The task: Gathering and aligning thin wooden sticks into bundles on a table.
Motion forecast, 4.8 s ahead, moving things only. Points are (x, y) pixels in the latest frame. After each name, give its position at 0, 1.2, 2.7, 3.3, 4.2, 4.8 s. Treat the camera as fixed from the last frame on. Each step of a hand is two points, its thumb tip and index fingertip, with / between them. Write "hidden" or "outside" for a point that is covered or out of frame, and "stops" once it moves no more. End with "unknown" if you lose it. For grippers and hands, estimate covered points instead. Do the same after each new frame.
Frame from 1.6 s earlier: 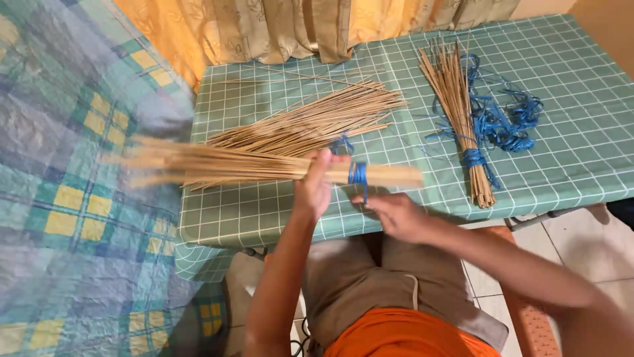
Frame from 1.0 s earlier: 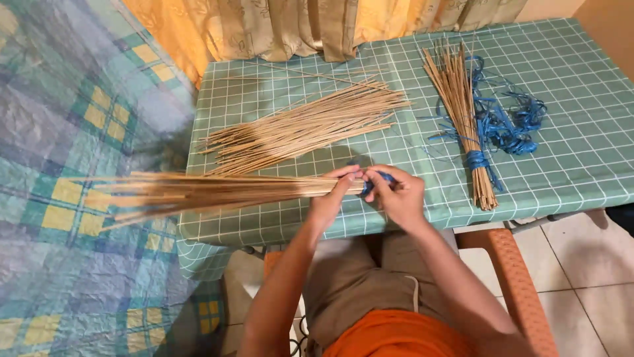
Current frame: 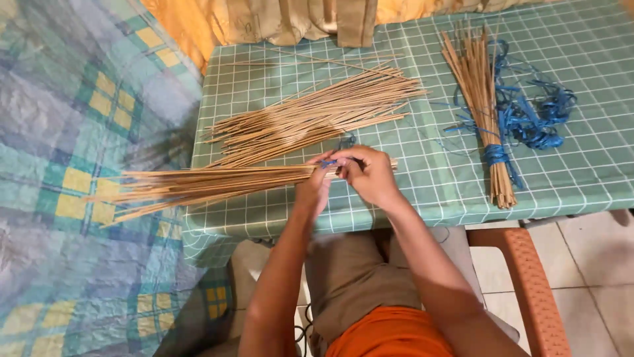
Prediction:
bundle of wooden sticks tied with blue twine: (260, 178) (243, 182) (243, 192) (242, 177) (250, 182) (265, 160)
left hand: (337, 166)/(334, 155) (335, 156)/(336, 161) (352, 166)/(354, 175) (337, 158)/(338, 162) (340, 161)/(342, 167) (356, 164)/(356, 167)
right hand: (342, 159)/(335, 157) (347, 175)/(336, 172) (352, 167)/(355, 164) (363, 158)/(372, 144) (393, 152)/(381, 142) (351, 195)/(337, 156)

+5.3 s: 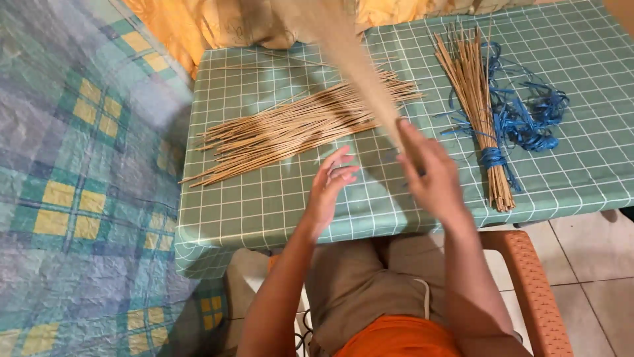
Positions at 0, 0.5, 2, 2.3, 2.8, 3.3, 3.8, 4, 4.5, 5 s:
bundle of wooden sticks tied with blue twine: (376, 97) (461, 117) (453, 120) stops
small bunch of untied wooden sticks: hidden hidden hidden (354, 99) (306, 174) (291, 173) (291, 174) (289, 176) (298, 176) (300, 177)
left hand: (350, 174)/(346, 149) (345, 172)/(350, 161) (343, 172)/(345, 161) (344, 170)/(345, 161) (314, 155)/(331, 155) (296, 153)/(314, 155) (297, 153)/(313, 156) (298, 153)/(316, 156) (301, 155)/(317, 168) (290, 157)/(312, 171)
right hand: (399, 159)/(400, 123) (457, 157)/(453, 137) (364, 103)/(361, 103) (382, 104)/(375, 98) (351, 163)/(347, 166) (419, 146)/(469, 109) (386, 171)/(399, 122) (394, 161)/(420, 120) (416, 137)/(415, 125) (412, 145)/(418, 128)

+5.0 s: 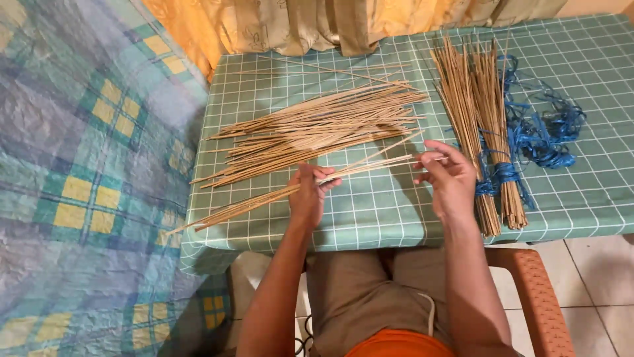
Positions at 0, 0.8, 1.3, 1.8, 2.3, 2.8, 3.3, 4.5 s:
left hand: (300, 163)/(321, 178) (305, 161)/(326, 177) (295, 160)/(323, 175) (291, 160)/(318, 174) (297, 159)/(325, 176) (302, 162)/(322, 165) (325, 176)/(326, 148) (319, 162)/(317, 139)
right hand: (424, 157)/(431, 140) (422, 155)/(444, 130) (440, 150)/(472, 133) (435, 152)/(464, 134) (416, 157)/(446, 146) (425, 150)/(443, 142) (409, 131)/(399, 129) (422, 164)/(408, 164)

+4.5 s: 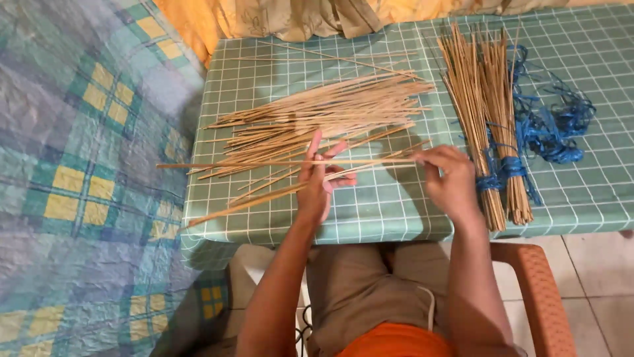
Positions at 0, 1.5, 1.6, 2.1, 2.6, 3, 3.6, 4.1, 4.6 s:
small bunch of untied wooden sticks: (312, 183) (308, 178) (308, 178) (306, 177) (308, 175) (305, 177) (305, 178) (293, 185) (293, 182)
left hand: (321, 159)/(319, 135) (298, 155)/(326, 172) (298, 155)/(325, 172) (295, 156)/(321, 171) (293, 155)/(318, 170) (294, 156)/(321, 171) (297, 156)/(323, 173) (324, 160)/(341, 168) (337, 161)/(342, 157)
right hand: (426, 161)/(412, 162) (425, 158)/(448, 126) (425, 157)/(454, 124) (422, 159)/(441, 129) (423, 161)/(431, 141) (422, 166)/(437, 137) (429, 156)/(435, 139) (421, 155)/(419, 154) (419, 156)/(418, 155)

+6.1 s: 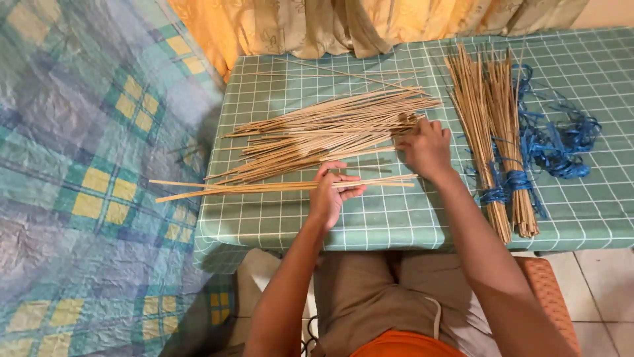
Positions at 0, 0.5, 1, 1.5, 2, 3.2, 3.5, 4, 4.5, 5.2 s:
left hand: (339, 178)/(343, 166) (336, 172)/(344, 168) (324, 164)/(348, 158) (337, 166)/(356, 159) (343, 169)/(363, 160) (331, 165)/(354, 175) (324, 166)/(340, 173) (329, 165)/(342, 175) (318, 163)/(338, 173) (303, 168)/(321, 181)
right hand: (400, 147)/(401, 144) (425, 146)/(418, 138) (420, 173)/(412, 173) (406, 176)/(400, 177) (411, 178)/(402, 177) (418, 186)/(397, 176) (414, 169)/(435, 151) (413, 185)/(411, 162) (401, 188)/(402, 176) (292, 171)/(316, 151)

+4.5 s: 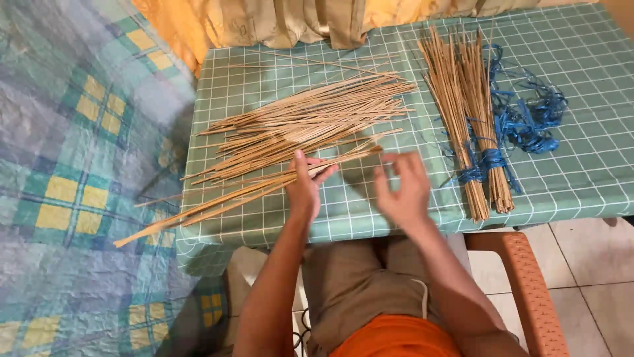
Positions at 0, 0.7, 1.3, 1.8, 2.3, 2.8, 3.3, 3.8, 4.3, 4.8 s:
small bunch of untied wooden sticks: (260, 186) (255, 189) (256, 186) (256, 192) (244, 197) (247, 195) (252, 187) (253, 183) (261, 185) (258, 192)
left hand: (295, 154)/(316, 163) (279, 160)/(299, 172) (290, 154)/(309, 167) (291, 156)/(310, 168) (293, 157)/(312, 167) (295, 157)/(313, 168) (300, 157)/(318, 159) (324, 157)/(332, 149) (301, 159)/(316, 168) (309, 156)/(326, 168)
right hand: (379, 173)/(379, 161) (249, 159)/(274, 137) (380, 119)/(383, 113) (402, 149)/(402, 143) (396, 115)/(390, 108) (389, 134)/(391, 133) (418, 128)/(414, 130) (394, 160)/(390, 159) (397, 153)/(393, 145) (390, 151)/(384, 150)

